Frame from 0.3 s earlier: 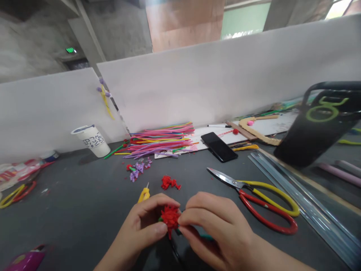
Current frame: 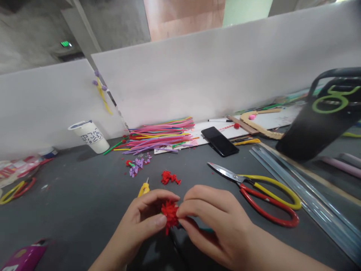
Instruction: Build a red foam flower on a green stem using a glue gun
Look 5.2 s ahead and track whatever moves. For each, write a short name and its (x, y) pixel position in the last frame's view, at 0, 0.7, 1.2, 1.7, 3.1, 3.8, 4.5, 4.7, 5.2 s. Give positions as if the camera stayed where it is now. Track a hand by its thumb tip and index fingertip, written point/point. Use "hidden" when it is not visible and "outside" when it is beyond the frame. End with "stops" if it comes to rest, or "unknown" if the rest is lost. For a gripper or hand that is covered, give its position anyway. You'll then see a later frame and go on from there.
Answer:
left hand: (171, 218)/(177, 200) (175, 221)/(178, 200) (174, 221)/(177, 199) (173, 219)/(177, 198) (174, 218)/(182, 206) (167, 240)/(181, 210) (174, 233)/(184, 210) (173, 235)/(184, 211) (175, 231)/(184, 207)
right hand: (184, 219)/(177, 224) (182, 213)/(179, 224) (182, 214)/(182, 224) (185, 213)/(178, 218) (182, 214)/(178, 222) (184, 225)/(179, 233) (182, 220)/(176, 230) stops

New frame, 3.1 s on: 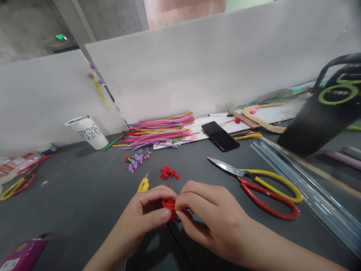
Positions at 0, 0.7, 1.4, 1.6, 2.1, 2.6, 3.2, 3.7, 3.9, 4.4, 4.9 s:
red flower with green stem: (170, 208) (166, 216) (168, 212) (168, 213) (168, 211) (168, 210) (168, 212) (168, 212) (168, 212) (168, 212) (167, 220)
left hand: (173, 212)/(181, 200) (165, 234)/(180, 204) (172, 228)/(183, 204) (172, 229)/(183, 206) (174, 225)/(183, 201) (174, 225)/(182, 201) (172, 227)/(182, 204) (172, 227)/(182, 203) (173, 229)/(183, 205) (173, 227)/(182, 204) (164, 245)/(182, 210)
right hand: (181, 208)/(177, 216) (183, 219)/(178, 227) (181, 215)/(175, 224) (182, 217)/(174, 224) (180, 212)/(176, 223) (180, 211)/(177, 222) (181, 213)/(176, 224) (182, 212)/(175, 220) (183, 212)/(176, 220) (181, 213)/(175, 222) (196, 199)/(183, 201)

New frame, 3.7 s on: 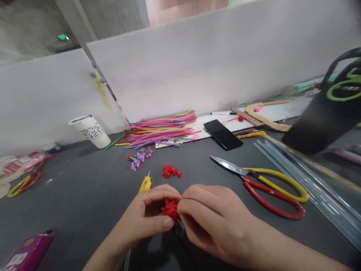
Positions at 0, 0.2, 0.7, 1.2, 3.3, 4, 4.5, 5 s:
red flower with green stem: (171, 210) (170, 210) (171, 210) (170, 217) (168, 209) (169, 196) (167, 196) (170, 195)
left hand: (175, 225)/(185, 201) (176, 227)/(185, 203) (176, 225)/(185, 202) (167, 243)/(185, 208) (169, 233)/(180, 201) (164, 198)/(168, 188) (162, 197)/(165, 189) (166, 199)/(168, 190)
right hand: (185, 210)/(178, 218) (185, 210)/(179, 218) (184, 211)/(178, 220) (199, 197)/(186, 200) (211, 197)/(211, 215) (192, 178)/(190, 192) (188, 197)/(184, 204) (173, 194)/(184, 194)

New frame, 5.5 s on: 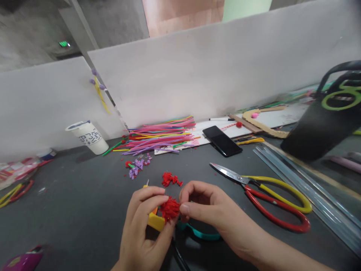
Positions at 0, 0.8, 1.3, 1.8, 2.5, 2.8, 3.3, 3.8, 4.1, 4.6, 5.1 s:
red flower with green stem: (170, 209) (167, 203) (161, 186) (168, 175) (126, 168) (118, 170) (119, 170) (131, 189) (136, 185) (144, 172) (147, 182)
teal-handled pliers: (184, 225) (184, 225) (184, 225) (184, 225) (184, 225) (184, 225) (184, 225) (176, 212) (181, 179) (185, 183) (179, 188)
yellow glue gun: (155, 220) (155, 220) (155, 220) (155, 220) (155, 220) (139, 214) (137, 231) stops
left hand: (165, 211)/(168, 202) (165, 206)/(164, 194) (153, 180)/(163, 175) unknown
right hand: (175, 210)/(184, 208) (178, 201)/(185, 205) (167, 208)/(169, 209) (171, 195)/(175, 199) (174, 195)/(173, 199) (154, 237)/(153, 222) (151, 243)/(150, 229) (186, 216)/(184, 212) (189, 173)/(175, 190) (190, 180)/(180, 190) (190, 198)/(178, 199)

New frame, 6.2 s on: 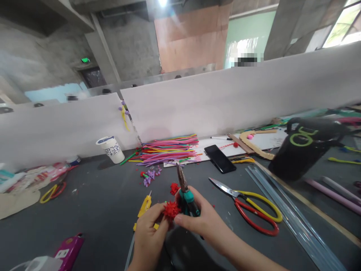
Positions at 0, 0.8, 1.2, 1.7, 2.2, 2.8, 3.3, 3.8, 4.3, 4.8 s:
red flower with green stem: (171, 211) (167, 205) (155, 206) (154, 186) (151, 191) (153, 192) stops
teal-handled pliers: hidden (168, 202) (169, 198) (163, 176) (157, 176) (157, 178) (162, 177) (163, 174) (162, 170) (163, 169)
left hand: (168, 213)/(176, 214) (168, 207)/(165, 196) (154, 207)/(154, 195) (154, 188)/(154, 179) (150, 190)/(151, 186) (153, 194)/(152, 185) (151, 192)/(152, 187) (152, 191)/(153, 187) stops
right hand: (175, 220)/(179, 203) (173, 215)/(169, 199) (184, 205)/(182, 203) (182, 194)/(182, 196) (186, 206)/(179, 200) (187, 208)/(179, 198) (188, 207)/(183, 198) (187, 205)/(183, 198) (186, 200)/(183, 194) (188, 199)/(186, 191)

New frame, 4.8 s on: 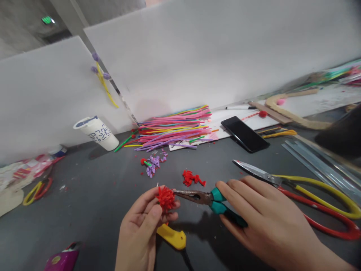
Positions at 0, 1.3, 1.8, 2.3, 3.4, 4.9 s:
teal-handled pliers: (217, 202) (217, 206) (218, 202) (222, 211) (220, 212) (217, 209)
left hand: (165, 200)/(161, 189) (164, 200)/(158, 188) (165, 196)/(169, 190) (166, 204)/(169, 196) (168, 205)/(169, 192) (167, 200)/(170, 187)
right hand: (221, 204)/(213, 188) (221, 209)/(209, 202) (224, 206)/(211, 194) (228, 213)/(212, 202) (223, 215)/(216, 214) (221, 212)/(212, 205)

